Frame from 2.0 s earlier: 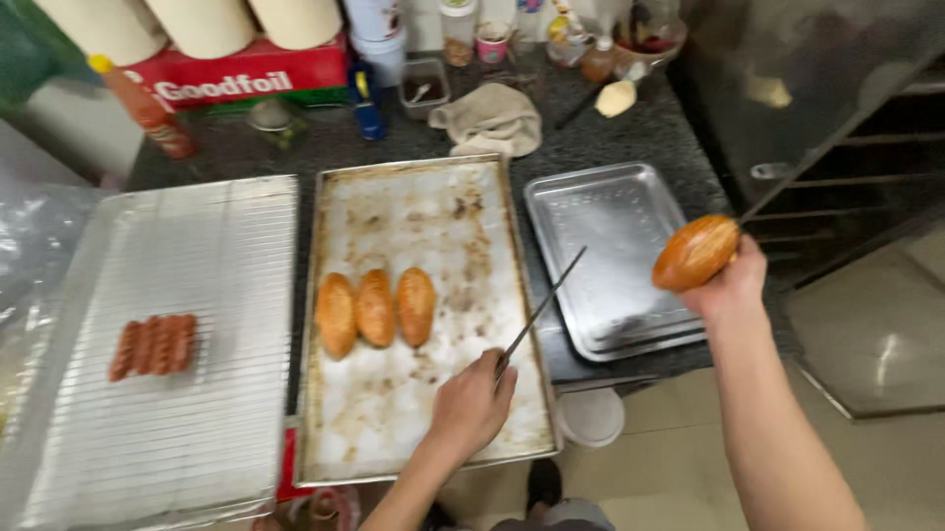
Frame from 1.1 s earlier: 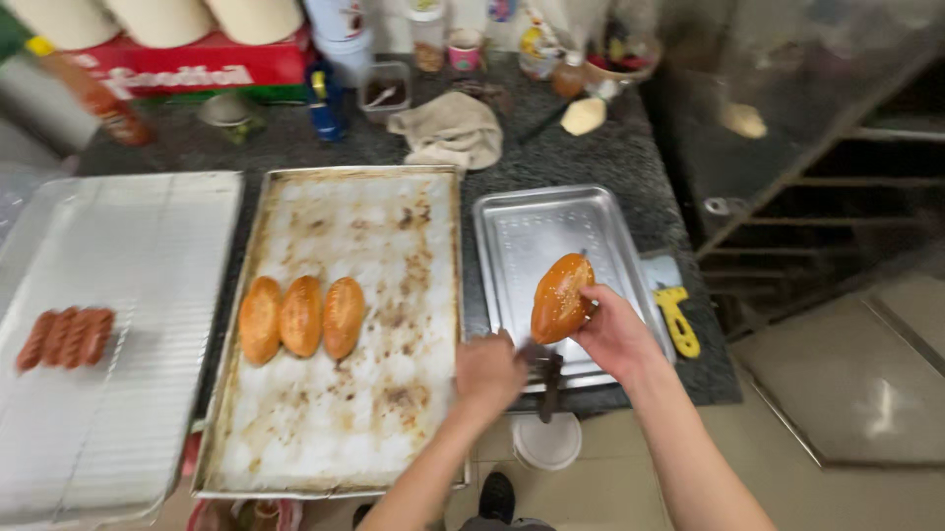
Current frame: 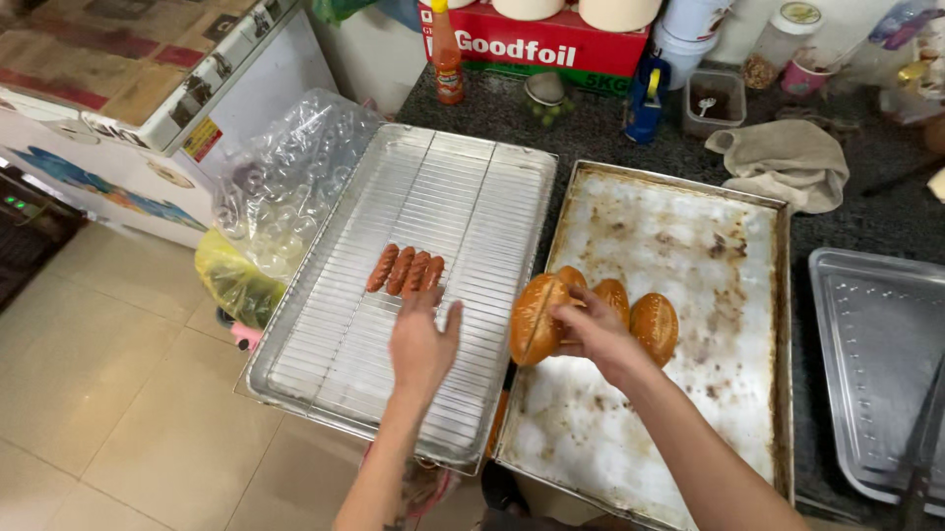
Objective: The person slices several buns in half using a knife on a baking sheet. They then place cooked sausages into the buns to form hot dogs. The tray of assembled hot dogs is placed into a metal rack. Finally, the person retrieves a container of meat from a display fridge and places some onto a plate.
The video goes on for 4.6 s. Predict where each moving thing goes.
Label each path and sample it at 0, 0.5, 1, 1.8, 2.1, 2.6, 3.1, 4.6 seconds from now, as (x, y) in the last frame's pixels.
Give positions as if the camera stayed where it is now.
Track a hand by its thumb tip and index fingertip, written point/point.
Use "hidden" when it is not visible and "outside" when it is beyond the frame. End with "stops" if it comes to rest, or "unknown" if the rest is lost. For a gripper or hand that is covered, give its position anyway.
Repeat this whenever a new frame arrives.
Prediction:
golden sesame bun: (537, 319) (564, 318) (603, 318) (786, 360) (809, 361) (758, 389) (768, 389) (768, 389)
golden sesame bun: (653, 329) (653, 329) (653, 329) (653, 329) (653, 329) (653, 329) (653, 329) (580, 299)
scored red sausage: (431, 276) (440, 267) (547, 290) (753, 345) (763, 352) (749, 386) (772, 380) (772, 380)
left hand: (458, 301)/(441, 290) (438, 285)/(425, 285) (523, 304)/(531, 307) (692, 359)/(675, 343) (697, 362)/(693, 342) (684, 379)/(672, 372) (643, 374)/(643, 370) (429, 281)/(416, 274)
right hand: (553, 308)/(565, 289) (590, 310)/(604, 300) (607, 313)/(617, 294) (704, 353)/(705, 324) (729, 350)/(728, 327) (729, 382)/(729, 370) (729, 355)/(732, 341) (602, 291)/(599, 287)

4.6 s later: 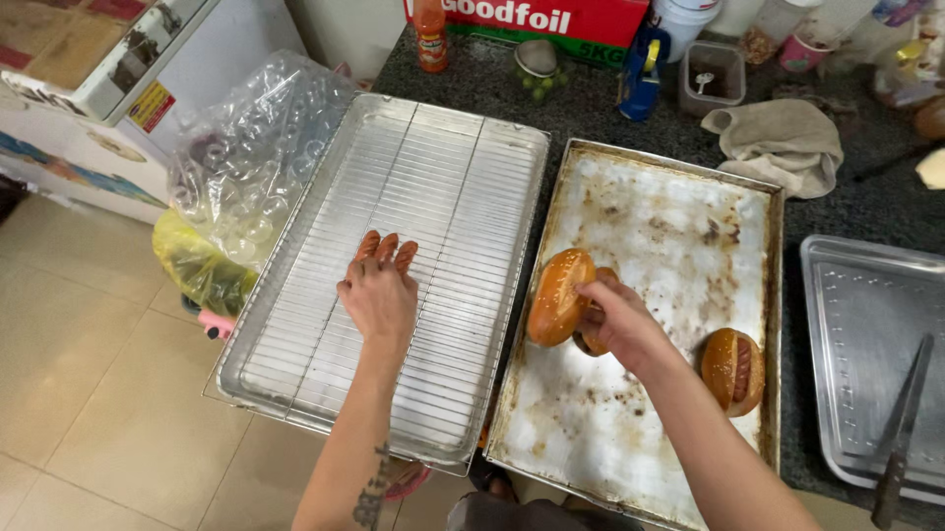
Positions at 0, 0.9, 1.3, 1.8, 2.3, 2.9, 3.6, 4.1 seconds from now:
golden sesame bun: (561, 296) (691, 354) (729, 355) (738, 356) (705, 370) (714, 385) stops
golden sesame bun: (595, 313) (595, 313) (595, 313) (595, 313) (595, 313) (602, 321) (614, 289) (570, 310)
scored red sausage: (403, 260) (677, 342) (678, 335) (697, 340) (682, 363) hidden hidden (751, 385)
scored red sausage: (384, 251) (384, 251) (384, 251) (384, 251) (384, 251) (384, 251) (388, 253) (493, 283)
left hand: (402, 276)/(388, 269) (619, 352)/(600, 334) (640, 350)/(619, 328) (624, 333)/(621, 329) (640, 365)/(623, 360) (489, 311)/(483, 302) (390, 281)/(370, 278) (479, 300)/(481, 303)
right hand: (583, 286)/(579, 280) (637, 328)/(623, 308) (651, 327)/(637, 302) (678, 322)/(674, 310) (664, 355)/(668, 337) (603, 294)/(621, 283) (624, 282)/(626, 278) (575, 301)/(583, 279)

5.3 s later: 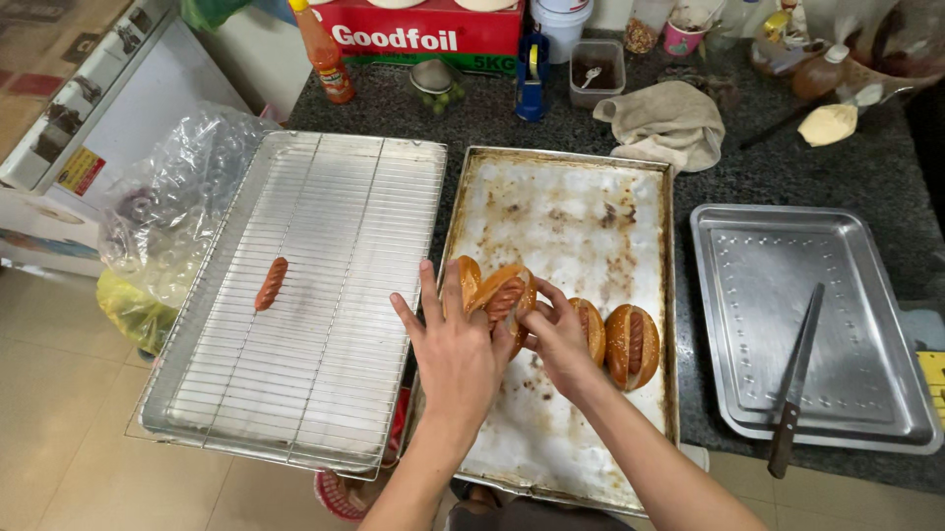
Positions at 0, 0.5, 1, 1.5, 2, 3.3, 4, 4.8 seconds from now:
golden sesame bun: (505, 302) (515, 314) (525, 323) (525, 344) (542, 348) stops
golden sesame bun: (467, 280) (467, 280) (467, 280) (467, 280) (467, 292) (437, 287) (491, 306) (503, 318)
scored red sausage: (503, 299) (513, 309) (523, 319) (524, 342) hidden hidden hidden (549, 356)
scored red sausage: (270, 283) (270, 283) (270, 283) (270, 283) (270, 283) (373, 268) (490, 302) (502, 313)
left hand: (502, 325)/(485, 312) (494, 321)/(485, 311) (503, 322)/(500, 315) (478, 336)/(475, 322) (362, 301)/(359, 291) (377, 289)/(376, 285) (492, 329)/(480, 310) (470, 318)/(471, 303)
right hand: (522, 312)/(528, 280) (529, 305)/(540, 274) (536, 317)/(548, 296) (534, 299)/(542, 283) (484, 278)/(497, 277) (470, 286)/(476, 273) (518, 314)/(514, 288) (521, 307)/(535, 288)

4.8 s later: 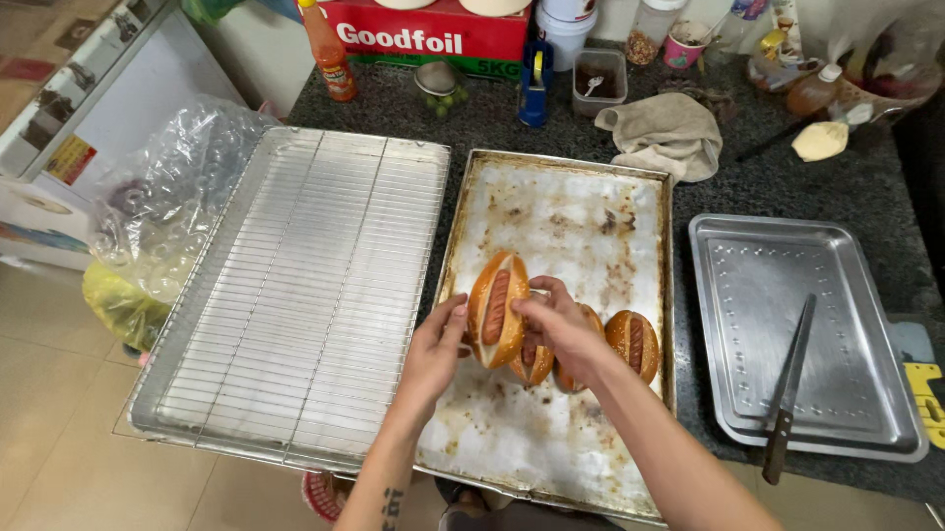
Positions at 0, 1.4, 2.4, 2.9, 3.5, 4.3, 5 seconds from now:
golden sesame bun: (632, 347) (654, 369) (675, 342) (736, 412) outside outside outside
golden sesame bun: (577, 351) (577, 351) (612, 336) (653, 393) outside outside outside
golden sesame bun: (532, 358) (532, 358) (548, 319) (573, 353) outside outside outside
golden sesame bun: (498, 308) (510, 341) (499, 322) (512, 358) outside outside outside
scored red sausage: (636, 344) (660, 368) (680, 339) (746, 412) outside outside outside
scored red sausage: (583, 339) (583, 339) (620, 335) (668, 399) outside outside outside
scored red sausage: (529, 353) (529, 353) (546, 310) (571, 340) outside outside outside
scored red sausage: (496, 305) (513, 341) (501, 316) (516, 350) outside outside outside
stained baking sheet: (552, 324) (552, 324) (565, 308) (584, 348) outside outside outside
left hand: (464, 310)/(465, 296) (501, 378)/(493, 351) (433, 423)/(442, 410) (415, 438)/(419, 415) outside/(731, 521) outside outside
right hand: (515, 300)/(529, 283) (665, 348)/(675, 335) (700, 445)/(693, 432) outside/(760, 517) outside outside outside

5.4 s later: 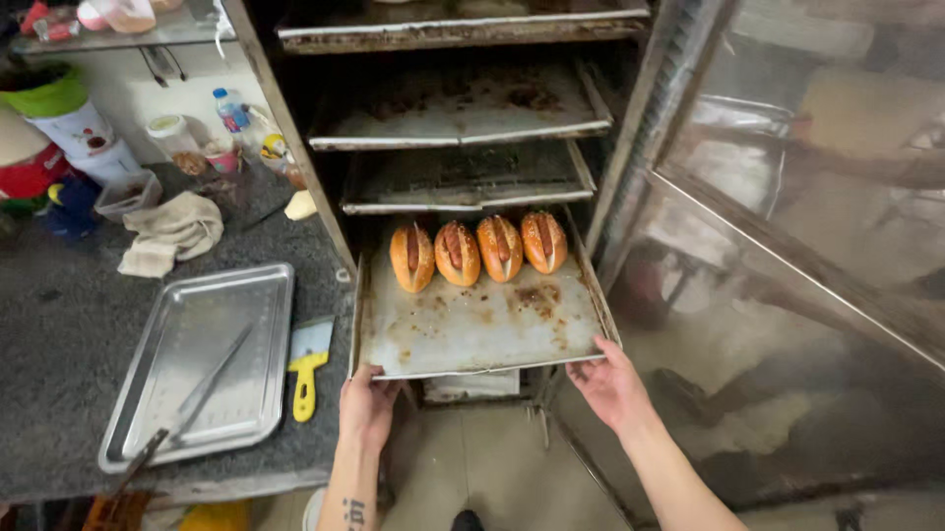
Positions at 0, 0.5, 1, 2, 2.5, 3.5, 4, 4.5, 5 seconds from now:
left hand: (374, 364)/(378, 358) (381, 297)/(388, 296) (381, 268)/(399, 278) (302, 476)/(264, 439) outside outside outside outside outside
right hand: (600, 340)/(592, 337) (579, 273)/(573, 273) (580, 245)/(560, 257) (300, 372)/(255, 416) outside outside outside outside outside

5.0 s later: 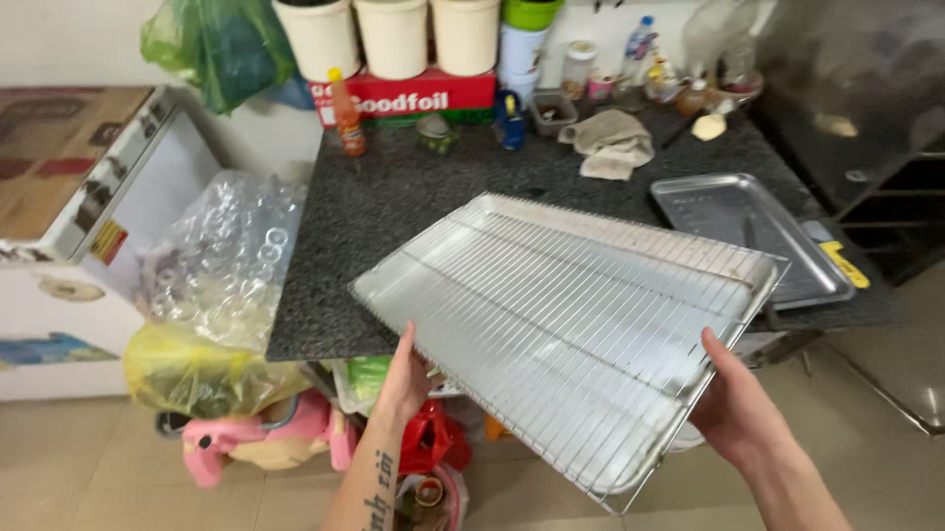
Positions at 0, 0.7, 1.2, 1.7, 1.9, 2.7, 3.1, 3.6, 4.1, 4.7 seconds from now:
metal tray with wire rack: (569, 324) outside outside hidden hidden outside outside outside outside outside
left hand: (409, 328)/(428, 327) (744, 355)/(742, 339) outside outside unknown
right hand: (708, 333)/(675, 340) outside unknown

